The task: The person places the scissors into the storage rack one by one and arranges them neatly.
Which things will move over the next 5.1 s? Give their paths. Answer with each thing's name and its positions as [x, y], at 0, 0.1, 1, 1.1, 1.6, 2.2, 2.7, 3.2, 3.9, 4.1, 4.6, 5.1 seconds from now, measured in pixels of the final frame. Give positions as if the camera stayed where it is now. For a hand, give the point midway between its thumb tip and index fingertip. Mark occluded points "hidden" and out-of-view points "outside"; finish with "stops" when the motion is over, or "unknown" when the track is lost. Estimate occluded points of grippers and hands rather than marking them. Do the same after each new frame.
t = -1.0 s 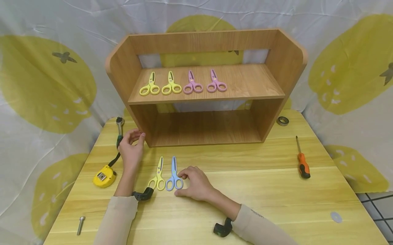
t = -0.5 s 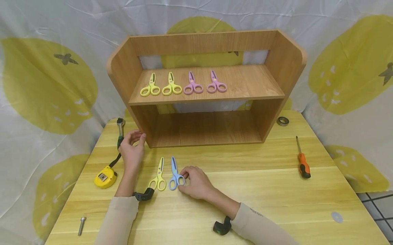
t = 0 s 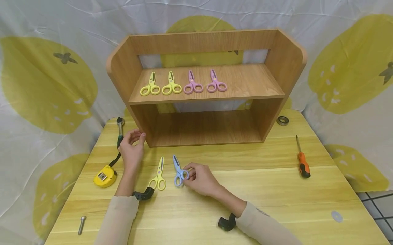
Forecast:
blue scissors: [179, 171] [180, 171] [201, 137] [205, 131] [232, 91] [240, 77] [237, 80] stops
right hand: [179, 177] [180, 176] [203, 146] [208, 140] [235, 100] [240, 82] [237, 86] [241, 85] [222, 121] [208, 135] [180, 162] [167, 176]

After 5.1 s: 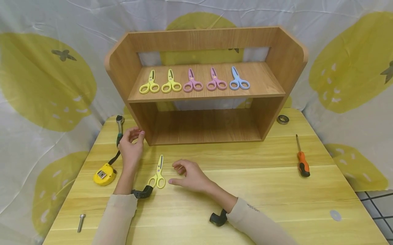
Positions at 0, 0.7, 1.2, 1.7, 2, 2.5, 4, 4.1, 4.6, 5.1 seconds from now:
yellow scissors: [158, 174] [158, 174] [159, 173] [163, 167] [167, 165] [178, 158] [260, 76] [261, 76] [260, 78] [260, 79]
right hand: [166, 175] [157, 181] [155, 182] [162, 174] [164, 172] [178, 164] [263, 81] stops

